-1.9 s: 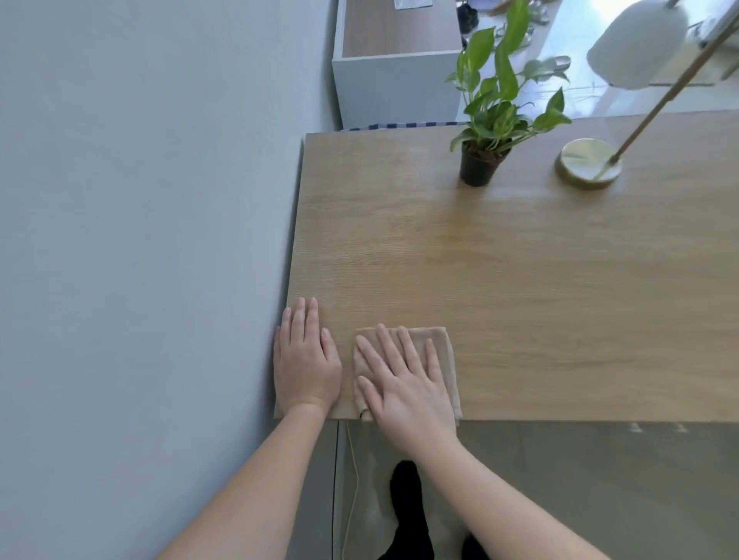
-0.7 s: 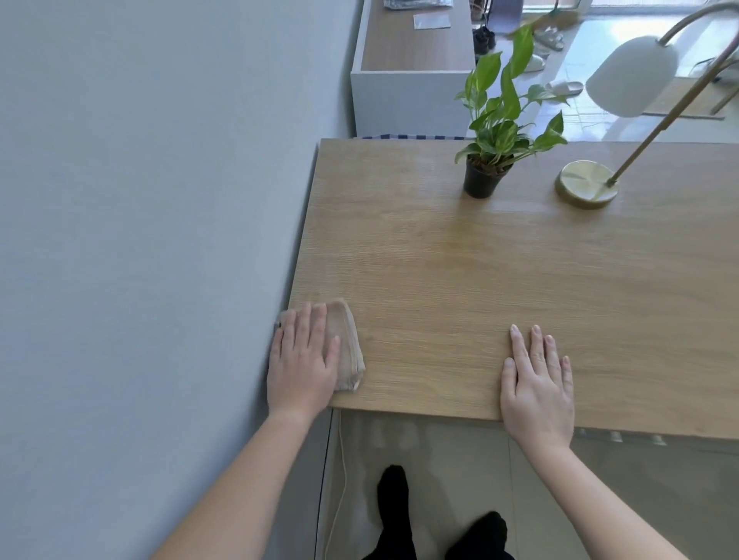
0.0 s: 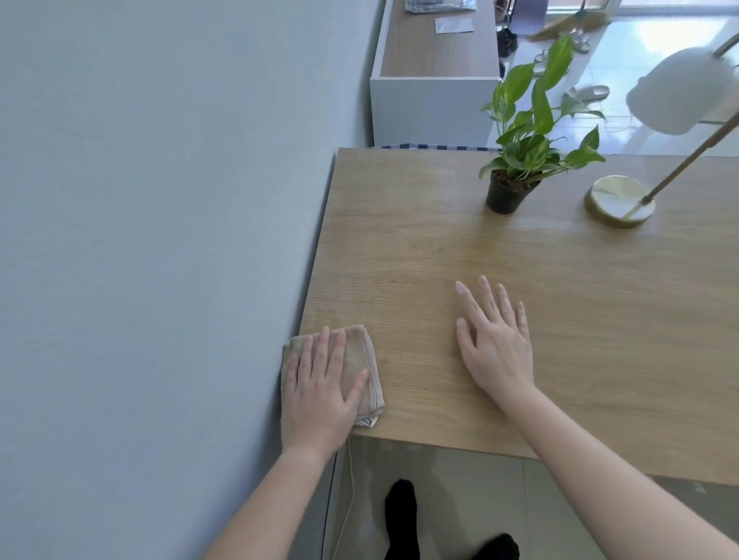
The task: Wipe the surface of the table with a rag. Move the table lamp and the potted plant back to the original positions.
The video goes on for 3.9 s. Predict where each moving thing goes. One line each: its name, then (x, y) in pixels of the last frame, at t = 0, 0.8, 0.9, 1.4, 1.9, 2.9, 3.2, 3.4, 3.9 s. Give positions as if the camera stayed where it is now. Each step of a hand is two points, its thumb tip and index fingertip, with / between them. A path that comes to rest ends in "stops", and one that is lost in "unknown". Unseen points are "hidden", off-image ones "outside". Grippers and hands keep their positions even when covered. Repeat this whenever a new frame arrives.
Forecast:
folded beige rag: (333, 376) (359, 197) (363, 177) (375, 181) (404, 269) (564, 388) (577, 404) (582, 406) (583, 405)
left hand: (360, 374)/(334, 334) (380, 183)/(356, 164) (382, 163)/(360, 147) (402, 170)/(388, 148) (439, 258)/(428, 227) (634, 396)/(615, 346) (662, 412)/(634, 360) (653, 365)/(620, 340) outside/(737, 58)
right hand: (464, 321)/(466, 283) (458, 278)/(462, 247) (457, 279)/(462, 248) (459, 271)/(462, 242) (505, 306)/(510, 276) (686, 371)/(677, 337) (689, 376)/(684, 338) (695, 374)/(685, 340) (709, 233)/(710, 219)

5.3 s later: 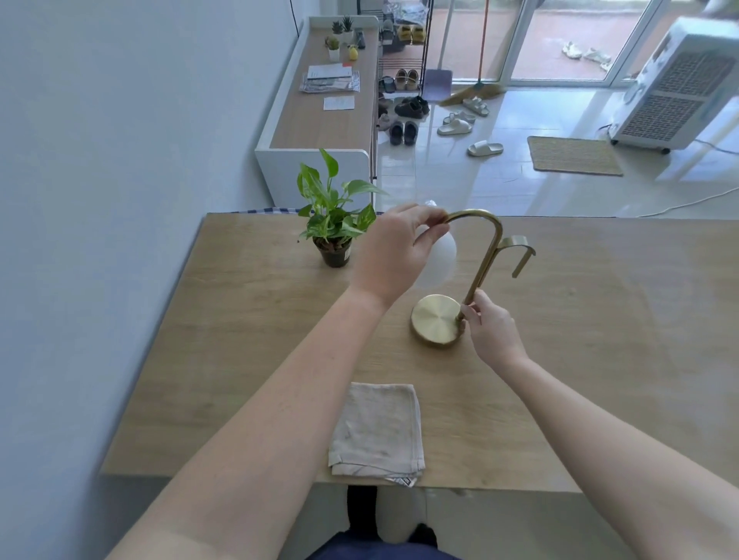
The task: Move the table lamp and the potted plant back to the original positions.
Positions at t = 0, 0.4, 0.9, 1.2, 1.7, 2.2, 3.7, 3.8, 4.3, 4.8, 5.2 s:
folded beige rag: (378, 432) (378, 432) (378, 432) (378, 432) (378, 432) (378, 432) (378, 432) (378, 432) (379, 430) (410, 456) (499, 507)
brass table lamp with white shade: (482, 272) (485, 300) (482, 306) stops
green plant in black pot: (334, 223) (334, 223) (334, 223) (334, 223) (334, 223) (327, 227) (318, 306) stops
left hand: (441, 228)/(441, 220) (441, 263)/(441, 251) (343, 256)/(348, 250) (276, 253)/(296, 259) (288, 222)/(303, 232) (286, 228)/(307, 236) (293, 362)/(299, 364) (317, 384)/(319, 377) (341, 395)/(341, 387) (375, 434)/(378, 433) (464, 500)/(462, 492)
right hand: (468, 307)/(471, 317) (469, 334)/(471, 342) (435, 351)/(444, 366) (387, 304)/(388, 313) (359, 242)/(349, 235) (351, 243)/(342, 240) (393, 372)/(385, 371) (400, 394)/(397, 389) (397, 396)/(405, 395) (451, 446)/(454, 445) (554, 497)/(549, 497)

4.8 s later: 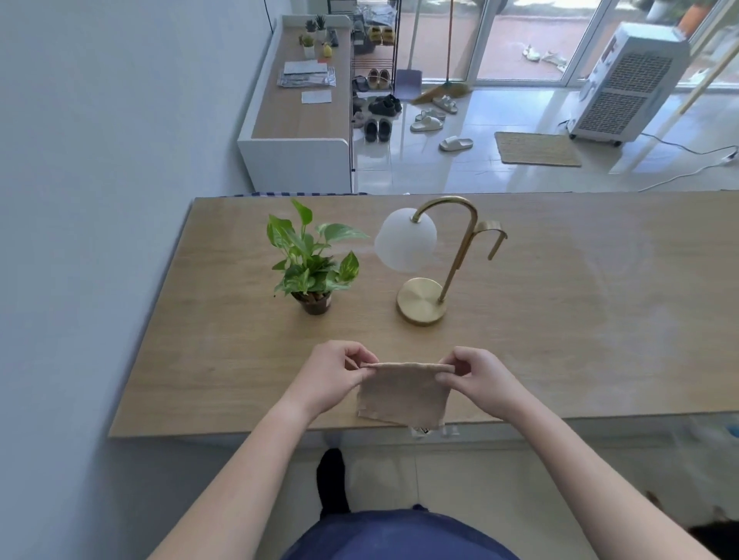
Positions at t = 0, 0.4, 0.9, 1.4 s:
folded beige rag: (404, 395) (483, 428) (489, 376) (483, 374)
left hand: (373, 372)/(375, 370) (453, 417)/(451, 412) (454, 339)/(460, 335) (471, 389)/(459, 346)
right hand: (440, 380)/(442, 378) (528, 411)/(523, 411) (524, 348)/(521, 344) (479, 379)/(480, 348)

